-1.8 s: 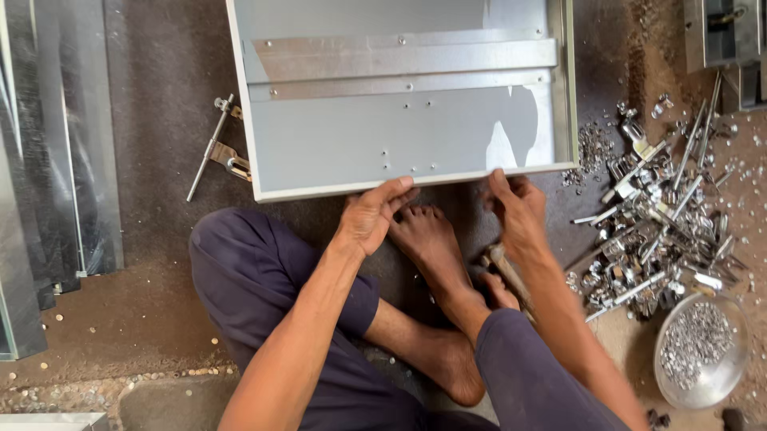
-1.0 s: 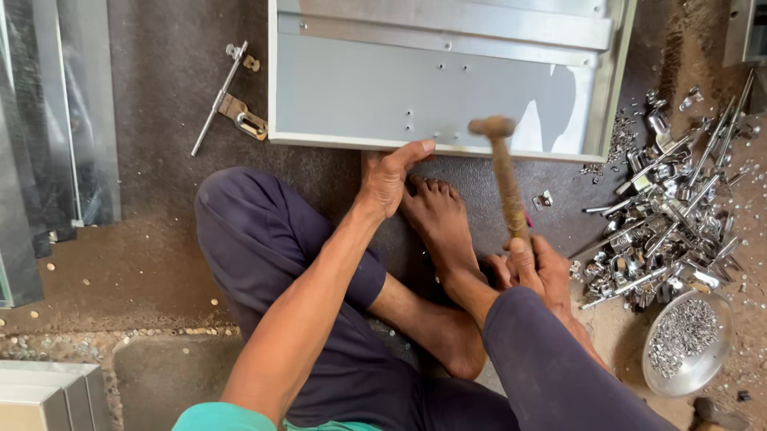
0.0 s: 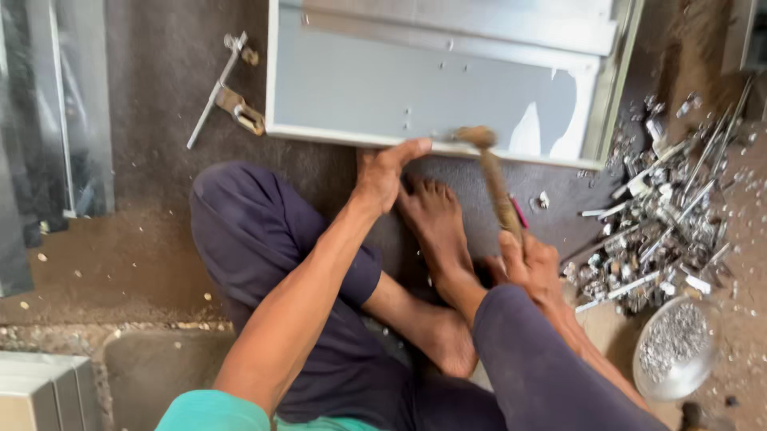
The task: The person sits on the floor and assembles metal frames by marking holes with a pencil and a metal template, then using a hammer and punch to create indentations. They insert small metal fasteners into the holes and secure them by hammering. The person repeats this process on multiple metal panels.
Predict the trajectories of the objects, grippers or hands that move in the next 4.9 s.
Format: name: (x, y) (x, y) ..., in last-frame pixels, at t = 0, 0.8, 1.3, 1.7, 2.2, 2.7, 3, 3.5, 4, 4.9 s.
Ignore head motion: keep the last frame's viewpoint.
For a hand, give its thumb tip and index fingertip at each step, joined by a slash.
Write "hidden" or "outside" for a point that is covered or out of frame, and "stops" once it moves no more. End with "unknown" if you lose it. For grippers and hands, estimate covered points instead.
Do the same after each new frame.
white and grey metal door panel: (447, 67) (493, 55) (525, 79) (536, 86) (538, 100) (580, 63) (618, 33) stops
wooden-handled hammer: (499, 198) (628, 88) (576, 196) (549, 189) (574, 215) (602, 243) stops
small metal latch bracket: (541, 201) (541, 201) (541, 201) (541, 201) (541, 201) (541, 201) (549, 208) (532, 183) (534, 174) (546, 188)
left hand: (426, 140)/(424, 126) (470, 139)/(462, 142) (454, 142)/(440, 125) (460, 145)/(442, 121) (460, 153)/(440, 130) (493, 132)/(483, 169) (550, 209)/(557, 203) (538, 191)/(540, 177) (527, 183)/(526, 183) (554, 184)/(558, 178)
right hand: (531, 250)/(531, 263) (535, 145)/(564, 143) (517, 246)/(527, 255) (531, 234)/(531, 230) (509, 261)/(515, 254) (550, 260)/(556, 259) (602, 189)/(608, 188) (607, 190)/(605, 184) (549, 190)/(561, 180) (552, 195)/(562, 171)

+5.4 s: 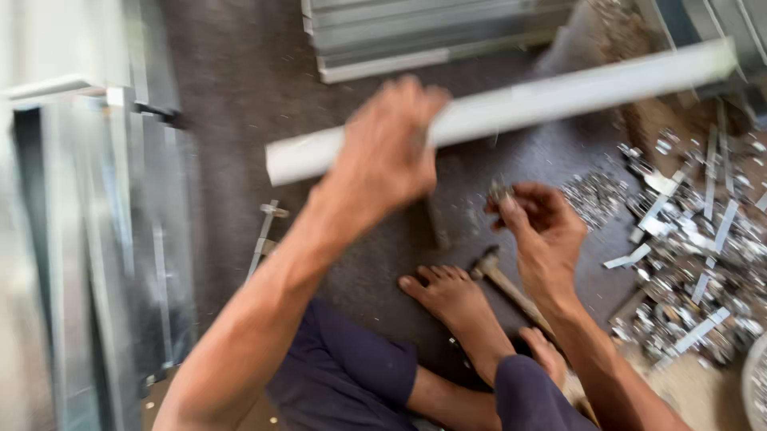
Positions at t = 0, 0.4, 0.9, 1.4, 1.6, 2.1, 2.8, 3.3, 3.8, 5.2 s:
white and grey metal door panel: (497, 114) (451, 97) (447, 98) (447, 179) (452, 151) (440, 144) (444, 172) (451, 172) (453, 178) (451, 146)
wooden-handled hammer: (515, 295) (515, 295) (515, 295) (515, 295) (515, 295) (515, 295) (511, 297) (495, 264) (474, 261) (513, 324)
small metal latch bracket: (499, 193) (412, 96) (408, 101) hidden hidden hidden hidden hidden hidden hidden
steel anvil block: (455, 215) (455, 215) (455, 215) hidden hidden hidden hidden hidden hidden (441, 238)
left hand: (413, 151)/(430, 113) (396, 80)/(406, 42) (398, 96)/(394, 41) (444, 224)/(446, 211) (458, 281)/(447, 267) (425, 206)/(423, 201) (441, 258)/(435, 242) (439, 252)/(429, 239) (443, 254)/(428, 235) (387, 170)/(409, 166)
right hand: (505, 205)/(510, 191) (423, 104)/(429, 93) (412, 104)/(417, 99) (480, 212)/(462, 217) (475, 201)/(475, 199) (469, 195)/(476, 187) (561, 336)/(565, 322) (533, 305)/(539, 314) (524, 293)/(534, 305) (424, 211)/(430, 198)

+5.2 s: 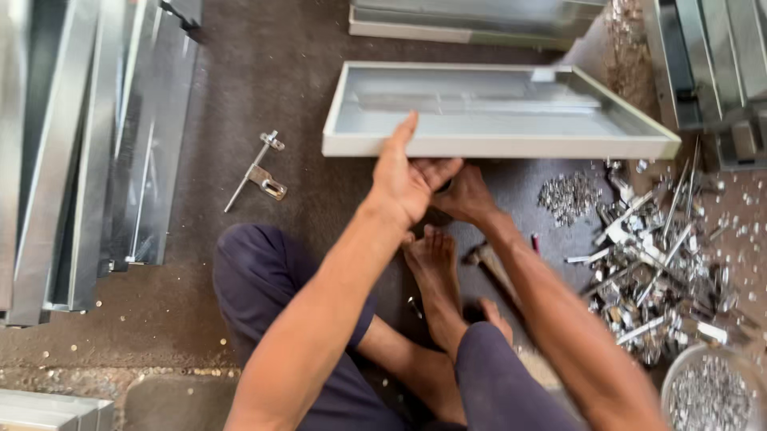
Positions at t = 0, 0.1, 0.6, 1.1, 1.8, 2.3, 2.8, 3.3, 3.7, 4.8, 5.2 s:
white and grey metal door panel: (485, 111) (470, 108) (465, 120) (457, 125) (465, 120) (469, 124) (464, 112) (470, 94) (434, 171) stops
wooden-handled hammer: (497, 275) (497, 275) (497, 275) (500, 280) (474, 211) (602, 290) (514, 259) hidden hidden hidden hidden
sliding bolt latch with hasp: (256, 175) (256, 175) (256, 175) (256, 175) (256, 175) (256, 175) (256, 175) (256, 175) (256, 175) (297, 139) (387, 149)
small metal latch bracket: hidden hidden hidden hidden hidden hidden hidden (396, 66) (376, 193) (377, 208) hidden
steel anvil block: (441, 198) (425, 197) (410, 195) (410, 195) (410, 195) (410, 195) (410, 195) hidden hidden hidden hidden
left hand: (413, 118)/(430, 123) (410, 123)/(425, 131) (428, 201)/(438, 205) (380, 140)/(376, 159) (385, 164)/(367, 146) (384, 164)/(365, 156) (444, 185)/(429, 153) (378, 59)/(340, 67) (361, 191)/(355, 215) (311, 127)/(303, 122) (446, 175)/(453, 164)
right hand: (422, 174)/(430, 165) (418, 207)/(424, 191) (451, 200)/(457, 185) (519, 324)/(523, 315) (487, 263)/(490, 262) (514, 300)/(517, 300) (524, 300)/(536, 298) (546, 200)/(538, 220) (533, 204)/(526, 215) (559, 192)/(550, 184) (548, 178)/(556, 177)

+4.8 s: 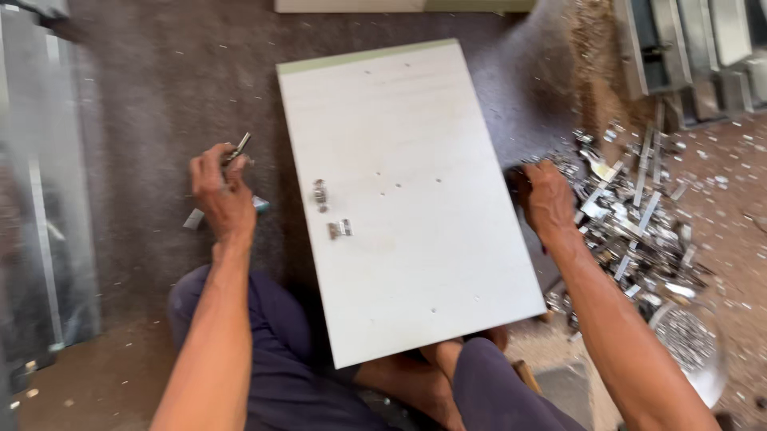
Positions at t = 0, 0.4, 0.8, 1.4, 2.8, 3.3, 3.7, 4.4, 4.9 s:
white and grey metal door panel: (405, 198) (405, 198) (405, 198) (405, 198) (405, 198) (405, 198) (385, 197) (384, 190) (385, 189)
sliding bolt latch with hasp: (225, 177) (346, 207) (359, 206) (347, 191) (347, 194) (344, 191) (313, 190) stops
small metal latch bracket: (339, 229) hidden hidden hidden hidden hidden (319, 204) (309, 201) (311, 204)
left hand: (241, 152)/(230, 146) (411, 202)/(417, 186) (423, 186)/(421, 185) (373, 183)/(367, 178) (370, 180)/(375, 171) (352, 179)/(344, 155) (299, 231)/(307, 200) (306, 234)/(311, 193) (307, 241)/(314, 201)
right hand: (530, 175)/(520, 166) (518, 164)/(525, 160) (522, 176)/(526, 172) (374, 155)/(376, 155) (385, 183)/(405, 146) (382, 180)/(382, 150) (360, 170)/(349, 147) (357, 173)/(346, 156) (358, 176)/(348, 161)

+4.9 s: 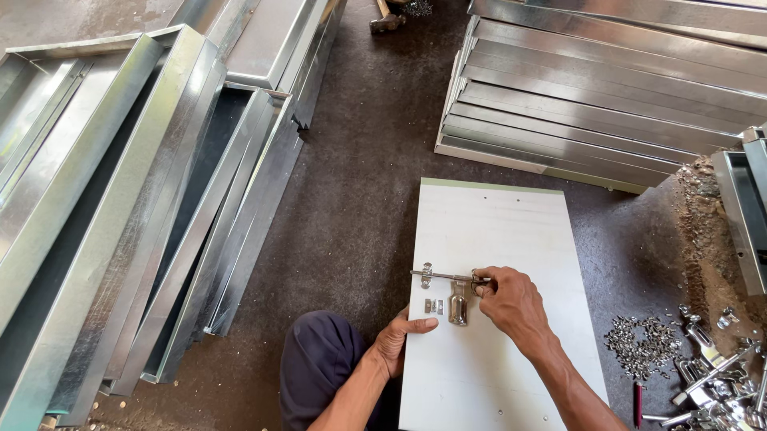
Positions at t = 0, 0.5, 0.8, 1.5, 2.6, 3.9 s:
white and grey metal door panel: (503, 306) (616, 200) (567, 245) (502, 267) (482, 251) (492, 261)
sliding bolt latch with hasp: (458, 283) (610, 272) (572, 303) (524, 341) (501, 334) (488, 363)
small metal latch bracket: (434, 306) (579, 320) hidden hidden hidden hidden
left hand: (433, 323)/(441, 301) (560, 381)/(562, 283) (543, 333)/(587, 307) (459, 299)/(478, 306) (463, 271)/(475, 267) (457, 288)/(473, 288)
right hand: (483, 290)/(478, 279) (638, 289)/(647, 250) (463, 270)/(464, 241) (551, 305)/(526, 289) (544, 332)/(559, 325) (551, 388)/(545, 417)

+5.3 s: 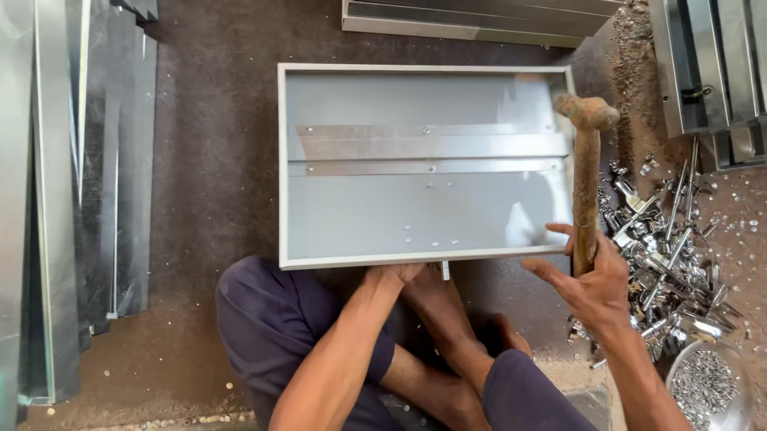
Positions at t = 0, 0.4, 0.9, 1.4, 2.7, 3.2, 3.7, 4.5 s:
white and grey metal door panel: (429, 164) (462, 156) (466, 156) (472, 151) (469, 154) (487, 164) (535, 165) outside
wooden-handled hammer: (586, 186) (608, 191) (606, 188) (595, 185) (593, 282) (537, 263) (510, 259) hidden
sliding bolt latch with hasp: (445, 271) (469, 264) (475, 265) (472, 255) (466, 256) (466, 256) (312, 375) outside
left hand: (400, 205)/(420, 203) (423, 212)/(442, 208) (428, 216)/(447, 212) (460, 265)/(481, 213) (430, 229)/(470, 201) (436, 239)/(486, 212) (511, 213)/(456, 171) outside
right hand: (530, 269)/(555, 238) (559, 256)/(577, 252) (560, 253)/(579, 247) (548, 243)/(570, 239) (547, 279)/(531, 287) (532, 312)/(545, 300) (534, 298)/(546, 292) outside

